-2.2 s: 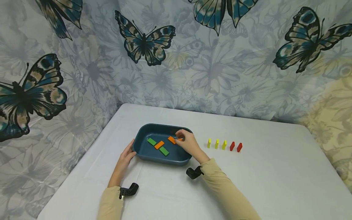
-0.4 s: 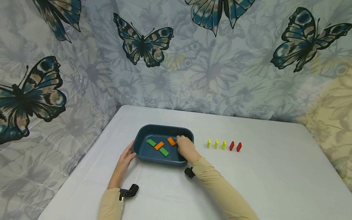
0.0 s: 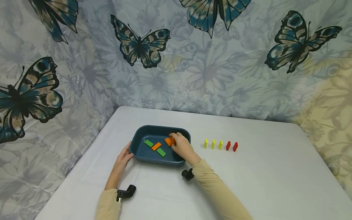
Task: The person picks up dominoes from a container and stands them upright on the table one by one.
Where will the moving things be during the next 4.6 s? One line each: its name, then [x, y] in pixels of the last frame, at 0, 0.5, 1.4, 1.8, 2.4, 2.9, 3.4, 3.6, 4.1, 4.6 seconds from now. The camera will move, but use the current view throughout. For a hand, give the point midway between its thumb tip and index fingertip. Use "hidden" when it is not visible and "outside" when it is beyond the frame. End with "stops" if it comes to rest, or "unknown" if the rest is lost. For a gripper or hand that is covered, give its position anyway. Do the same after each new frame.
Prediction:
orange domino: [172, 141] [172, 137] [188, 140] [200, 148] [207, 155] stops
right hand: [176, 140] [176, 138] [191, 142] [203, 150] [211, 158] stops

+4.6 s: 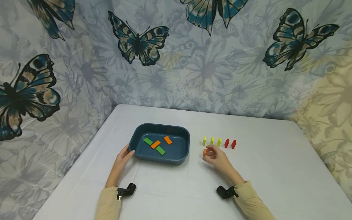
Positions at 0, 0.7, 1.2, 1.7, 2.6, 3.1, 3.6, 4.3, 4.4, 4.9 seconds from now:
orange domino: [168, 140] [168, 140] [168, 140] [169, 143] [170, 140] [203, 141] [215, 151] [214, 152] stops
right hand: [209, 154] [187, 135] [171, 136] [175, 148] [175, 142] [206, 143] [220, 152] [218, 154] stops

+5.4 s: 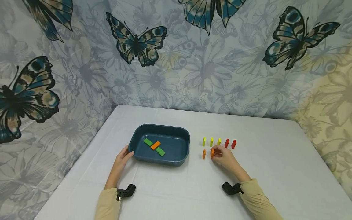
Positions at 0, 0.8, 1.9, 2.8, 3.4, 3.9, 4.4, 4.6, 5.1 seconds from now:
orange domino: [156, 145] [156, 145] [156, 145] [156, 145] [154, 147] [159, 145] [162, 143] [164, 142] [179, 143]
right hand: [217, 155] [217, 155] [191, 136] [158, 138] [160, 146] [165, 146] [167, 145] [169, 144] [184, 144]

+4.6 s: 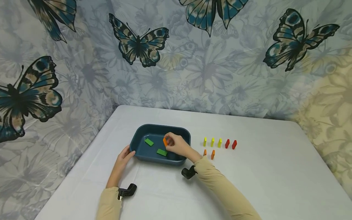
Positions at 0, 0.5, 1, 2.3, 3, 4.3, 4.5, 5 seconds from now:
orange domino: [165, 142] [180, 142] [203, 144] [223, 155] stops
right hand: [170, 144] [185, 144] [207, 146] [228, 157] [227, 157] [167, 144] [165, 148] [167, 154]

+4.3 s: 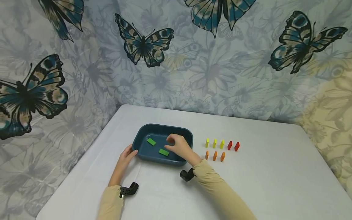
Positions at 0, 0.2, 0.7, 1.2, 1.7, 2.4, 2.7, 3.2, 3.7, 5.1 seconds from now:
green domino: [164, 152] [163, 152] [163, 152] [165, 147] [185, 145] [230, 148] [232, 156] stops
right hand: [170, 144] [167, 148] [170, 154] [170, 150] [189, 145] [235, 150] [237, 157] [236, 157] [237, 155] [154, 147]

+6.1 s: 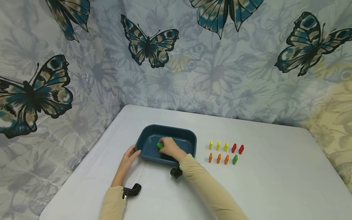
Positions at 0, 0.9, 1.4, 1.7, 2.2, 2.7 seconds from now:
green domino: [160, 145] [206, 149] [230, 149] [243, 154] [243, 159] [244, 160]
right hand: [163, 147] [210, 150] [235, 151] [248, 156] [249, 160] [249, 161]

